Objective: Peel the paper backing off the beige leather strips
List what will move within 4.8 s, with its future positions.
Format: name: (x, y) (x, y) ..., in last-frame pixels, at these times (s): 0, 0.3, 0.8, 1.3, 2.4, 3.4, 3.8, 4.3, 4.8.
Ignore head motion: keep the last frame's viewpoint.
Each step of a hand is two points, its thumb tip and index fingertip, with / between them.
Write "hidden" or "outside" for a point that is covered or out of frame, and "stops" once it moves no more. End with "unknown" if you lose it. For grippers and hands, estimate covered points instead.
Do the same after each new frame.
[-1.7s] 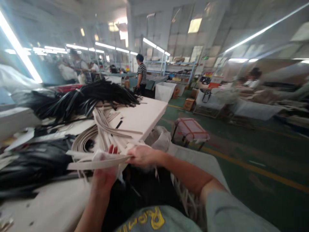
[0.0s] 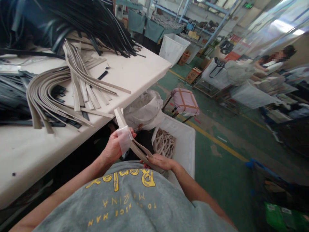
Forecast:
bunch of beige leather strips: (133, 140) (130, 131) (138, 142) (142, 138) (148, 128) (133, 127) (126, 135) (128, 128) (142, 142)
small white paper piece: (124, 139) (136, 144) (126, 140) (132, 148) (121, 137) (121, 136) (116, 147) (122, 145) (112, 138)
left hand: (130, 131)/(130, 130) (140, 142)/(140, 143) (129, 140)/(128, 137) (135, 148)/(134, 148) (118, 136)/(120, 136) (116, 136)/(124, 149) (119, 143)/(125, 146) (124, 153)/(124, 153) (111, 138)/(113, 137)
right hand: (148, 158)/(142, 168) (134, 158)/(132, 160) (142, 151)/(135, 159) (138, 147)/(138, 151) (145, 136)/(143, 140) (130, 136)/(126, 140) (125, 143)/(124, 145) (126, 136)/(123, 140) (138, 155)/(141, 160)

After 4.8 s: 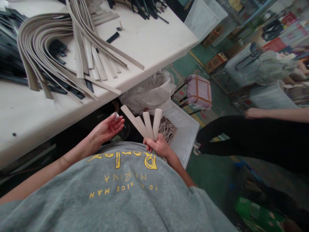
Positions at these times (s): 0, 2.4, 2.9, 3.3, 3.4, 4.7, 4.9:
bunch of beige leather strips: (148, 127) (134, 122) (134, 123) (134, 123) (136, 124) stops
left hand: (115, 116)/(117, 116) (122, 119)/(121, 120) unknown
right hand: (142, 139)/(144, 145) (138, 130)/(140, 135) (135, 132)/(138, 136) (135, 133)/(135, 136) (136, 134)/(136, 137) (132, 133)/(129, 130) (133, 133)/(130, 129)

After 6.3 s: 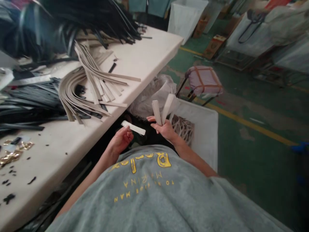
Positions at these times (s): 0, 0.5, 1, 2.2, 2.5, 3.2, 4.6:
bunch of beige leather strips: (160, 115) (138, 133) (168, 119) (151, 114) (143, 120) (147, 114) (177, 111)
small white paper piece: (126, 124) (137, 138) (148, 133) hidden hidden hidden hidden
left hand: (130, 128)/(127, 129) (138, 132)/(136, 130) (140, 127)/(148, 131) (139, 116)/(144, 117) (140, 106)/(141, 107) (146, 113)/(150, 116) (166, 129)/(166, 130)
right hand: (150, 127)/(147, 123) (138, 135)/(134, 134) (154, 129)/(151, 130) (147, 124)/(145, 127) (141, 131)/(141, 131) (147, 118)/(150, 121) (176, 113)/(176, 121)

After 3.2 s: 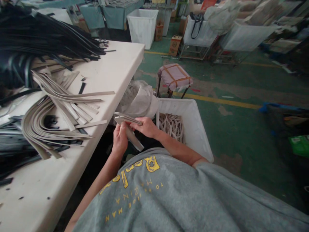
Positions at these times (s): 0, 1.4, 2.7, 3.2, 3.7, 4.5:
bunch of beige leather strips: (128, 122) (154, 111) (143, 115) (126, 128) (128, 125) (143, 123)
left hand: (126, 122)/(132, 123) (151, 130)/(151, 132) (136, 131)/(135, 126) (117, 133)/(119, 140) (73, 138)/(78, 147) (84, 101)/(84, 99)
right hand: (129, 126)/(133, 128) (153, 114)/(156, 120) (148, 119)/(146, 131) (126, 134)/(130, 139) (127, 131)/(130, 138) (140, 127)/(143, 132)

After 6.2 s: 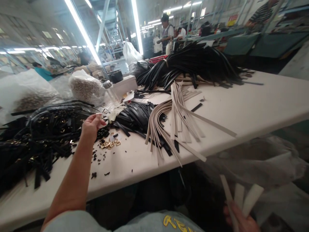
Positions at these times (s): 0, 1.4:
bunch of beige leather strips: (240, 203) outside
long translucent white paper strip: (103, 116) (226, 193)
left hand: (101, 115)/(102, 117) (233, 186)/(228, 182)
right hand: (228, 198)/(226, 206) outside/(259, 229)

